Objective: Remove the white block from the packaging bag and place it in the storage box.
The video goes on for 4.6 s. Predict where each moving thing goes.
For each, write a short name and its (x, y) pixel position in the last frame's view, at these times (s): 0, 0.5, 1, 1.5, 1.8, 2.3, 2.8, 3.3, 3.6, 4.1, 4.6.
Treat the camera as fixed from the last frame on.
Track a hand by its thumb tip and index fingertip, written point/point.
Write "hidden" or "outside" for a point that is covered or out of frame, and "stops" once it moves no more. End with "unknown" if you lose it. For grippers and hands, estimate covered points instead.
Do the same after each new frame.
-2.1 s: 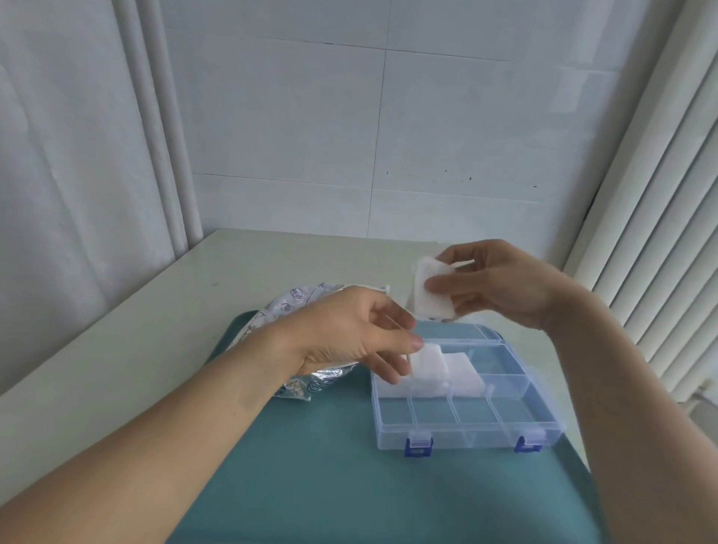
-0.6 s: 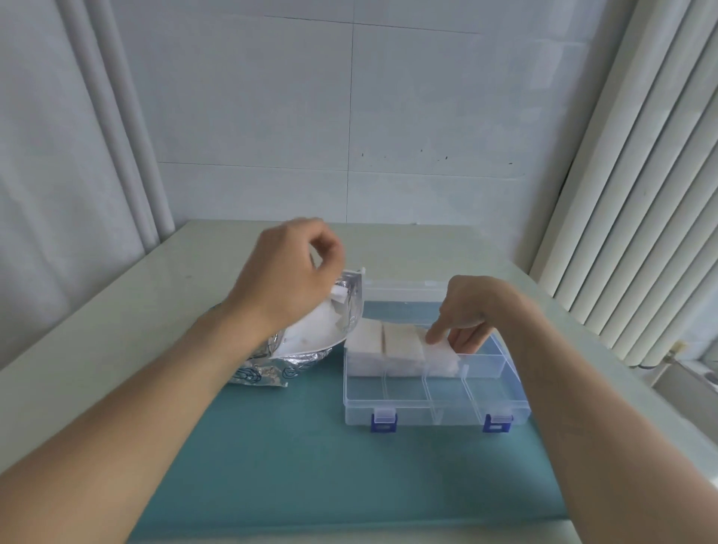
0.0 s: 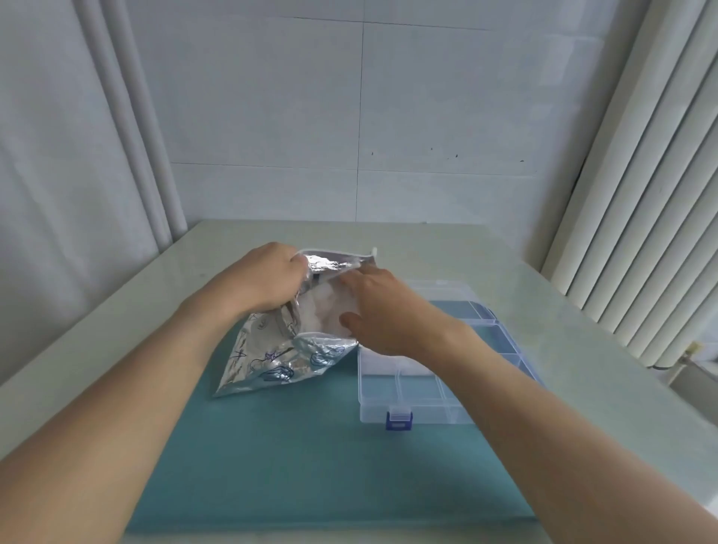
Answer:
stack of white cotton pads: hidden hidden hidden (353, 290) (355, 281) (375, 242) (347, 235) (354, 228) (347, 231) (335, 227) (340, 235)
left hand: (302, 254)/(290, 279) (322, 262)/(306, 285) (322, 260)/(311, 289) (330, 299)/(354, 278) (326, 290)/(349, 273) (351, 295)/(343, 247) (345, 225)/(348, 243) (343, 222)/(372, 230) (349, 230)/(361, 231) (345, 229)/(350, 225) (347, 232)/(364, 228)
right hand: (349, 317)/(344, 292) (326, 332)/(335, 317) (321, 305)/(318, 297) (334, 289)/(334, 278) (351, 266)/(342, 262) (392, 231)/(386, 230) (355, 239)/(367, 230) (369, 221)/(392, 201) (366, 212)/(384, 198) (392, 193)/(397, 203) (395, 199)/(405, 214)

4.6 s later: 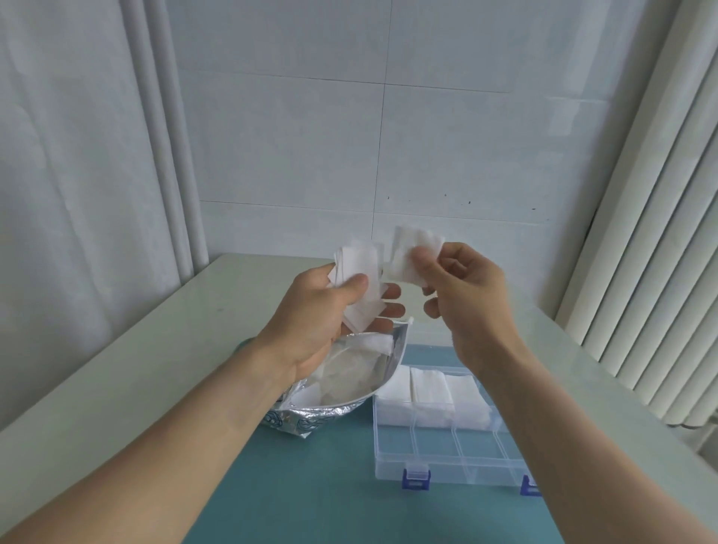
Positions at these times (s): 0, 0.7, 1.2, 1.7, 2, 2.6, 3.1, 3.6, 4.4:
stack of white cotton pads: (359, 283) (384, 291) (391, 282) (371, 289) (389, 288) (394, 292) (375, 291) (365, 290) (373, 316)
left hand: (366, 280)/(382, 277) (386, 304)/(412, 292) (369, 294)/(386, 304) (354, 271)/(383, 286) (356, 270)/(378, 284) (361, 272)/(380, 296) (390, 272)/(424, 288) (404, 294)/(416, 298) (415, 306)/(416, 289)
right hand: (412, 252)/(422, 266) (390, 283)/(393, 280) (411, 276)/(417, 276) (384, 288)/(400, 289) (404, 289)/(417, 280) (411, 299)/(419, 286) (375, 282)/(392, 284) (360, 353)/(356, 253) (358, 369)/(350, 281)

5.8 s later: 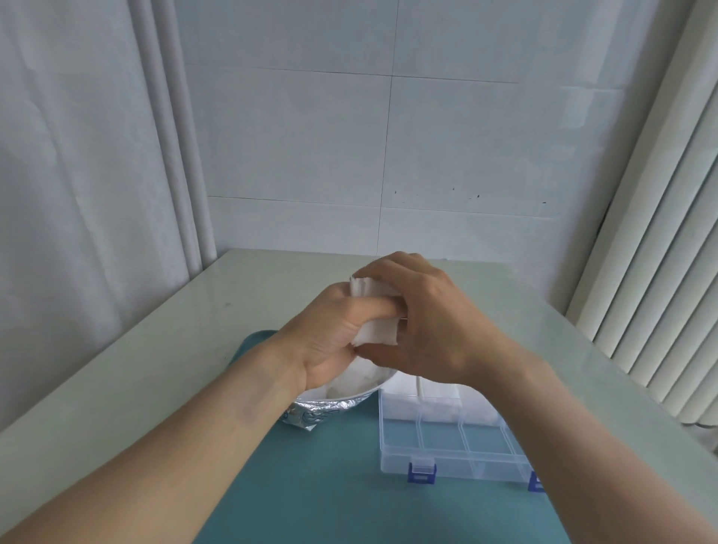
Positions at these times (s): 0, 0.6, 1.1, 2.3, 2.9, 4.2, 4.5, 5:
silver foil packaging bag: (329, 396) (329, 396) (329, 396) (329, 396) (329, 396) (329, 396) (309, 379) (308, 376)
stack of white cotton pads: (376, 311) (386, 299) (394, 298) (393, 321) (474, 334) (469, 393) stops
left hand: (411, 309)/(418, 304) (379, 257)/(423, 286) (379, 274)/(409, 296) (413, 335)/(423, 324) (435, 336)/(436, 328) (410, 302)/(405, 274) (352, 317)/(334, 329) (351, 316)/(333, 338)
right hand: (356, 347)/(349, 277) (367, 335)/(372, 284) (370, 333)/(380, 287) (394, 368)/(395, 287) (474, 341)/(473, 349) (462, 394)/(454, 379) (393, 343)/(385, 337) (401, 380)/(386, 345)

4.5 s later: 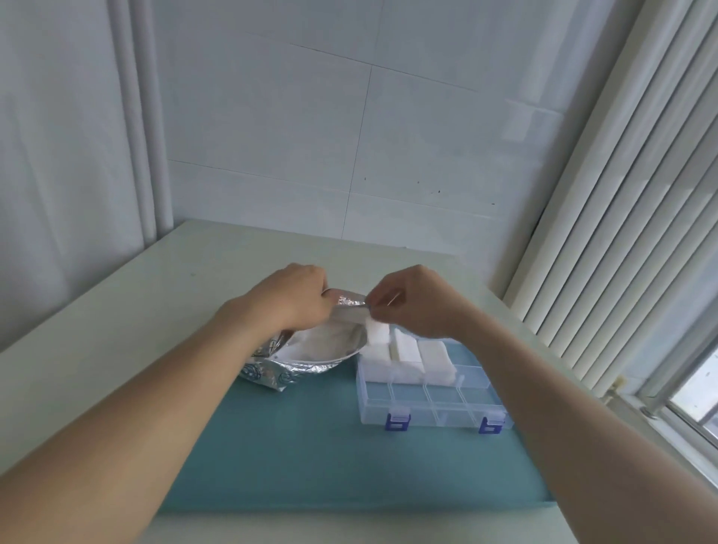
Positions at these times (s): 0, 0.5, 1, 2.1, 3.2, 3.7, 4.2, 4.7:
silver foil packaging bag: (297, 342) (296, 339) (298, 339) (299, 342) (282, 340) (276, 340) (274, 322) (315, 327)
single white cotton pad: (376, 325) (373, 326) (422, 316) (404, 351) hidden hidden hidden hidden
bunch of white cotton pads: hidden hidden hidden hidden hidden (311, 321) (316, 297) (374, 237)
left hand: (336, 288)/(317, 299) (335, 287)/(316, 307) (333, 287)/(311, 309) (331, 285)/(314, 307) (313, 274)/(300, 289) (307, 278)/(300, 294) (282, 252)/(278, 267) (358, 209)/(363, 234)
right hand: (373, 312)/(366, 307) (378, 346)/(365, 315) (417, 311)/(424, 307) (393, 358)/(390, 342) (310, 342)/(314, 325) (298, 332)/(291, 313) (326, 291)/(333, 291) (382, 240)/(388, 228)

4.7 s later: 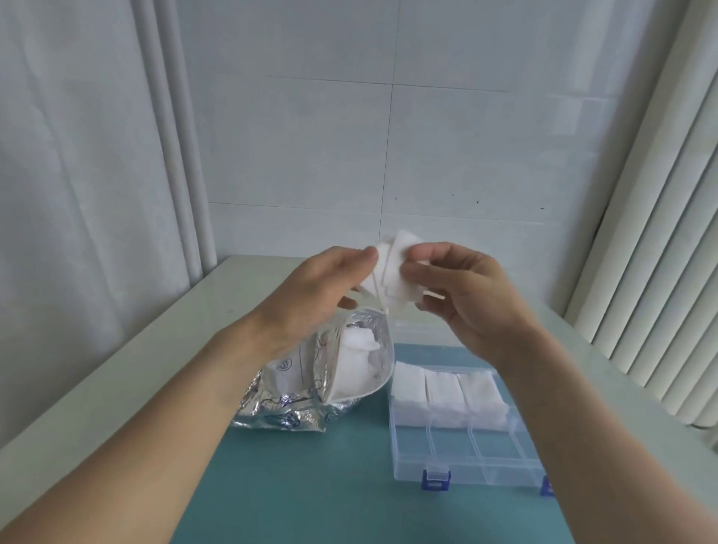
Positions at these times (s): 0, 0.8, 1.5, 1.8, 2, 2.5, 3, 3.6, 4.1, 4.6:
bunch of white cotton pads: (393, 269) (365, 289) (367, 295) (378, 295) (383, 300) (375, 294) (380, 285) (393, 286) (384, 312) (397, 310)
left hand: (371, 243)/(384, 266) (375, 287)/(383, 284) (387, 285)/(393, 286) (370, 262)/(410, 285) (376, 264)/(416, 294) (382, 294)/(398, 294) (379, 261)/(413, 288) (373, 268)/(399, 302) (354, 257)/(411, 308) (367, 277)/(388, 309)
right hand: (402, 272)/(408, 258) (388, 285)/(390, 268) (394, 287)/(399, 290) (391, 272)/(404, 281) (383, 280)/(397, 284) (401, 301)/(401, 292) (398, 272)/(398, 273) (420, 271)/(421, 277) (393, 290)/(404, 295) (402, 298)/(410, 299)

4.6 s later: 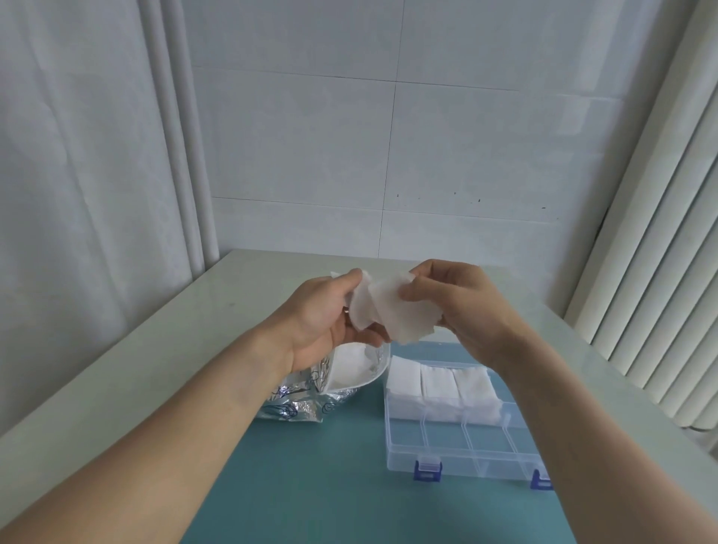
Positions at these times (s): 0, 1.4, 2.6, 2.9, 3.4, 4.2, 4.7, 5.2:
bunch of white cotton pads: (393, 305) (416, 318) (408, 297) (413, 310) (416, 335) (409, 319) (406, 305) (393, 283)
left hand: (364, 272)/(385, 304) (388, 297)/(416, 331) (382, 289)/(400, 305) (404, 298)/(425, 314) (415, 302)/(440, 347) (404, 291)/(432, 319) (401, 278)/(432, 309) (394, 293)/(399, 292)
right hand: (398, 293)/(406, 295) (414, 317)/(438, 298) (416, 295)/(411, 289) (410, 300)/(407, 297) (418, 329)/(420, 311) (427, 301)/(437, 275) (418, 286)/(432, 284) (430, 262)/(428, 264)

